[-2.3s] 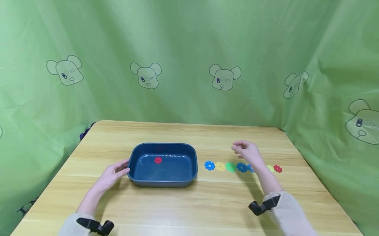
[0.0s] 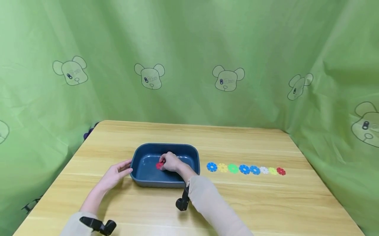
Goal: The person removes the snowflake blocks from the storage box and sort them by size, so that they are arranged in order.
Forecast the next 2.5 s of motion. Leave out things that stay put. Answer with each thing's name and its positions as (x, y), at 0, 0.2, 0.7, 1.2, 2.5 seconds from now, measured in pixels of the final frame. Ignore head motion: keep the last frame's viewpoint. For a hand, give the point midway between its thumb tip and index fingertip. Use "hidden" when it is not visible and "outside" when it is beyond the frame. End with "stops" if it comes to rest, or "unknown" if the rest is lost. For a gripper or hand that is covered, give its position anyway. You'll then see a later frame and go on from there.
red snowflake block: (160, 166) (160, 166) (162, 163) (174, 155) hidden
right hand: (170, 166) (170, 165) (171, 161) (183, 152) unknown

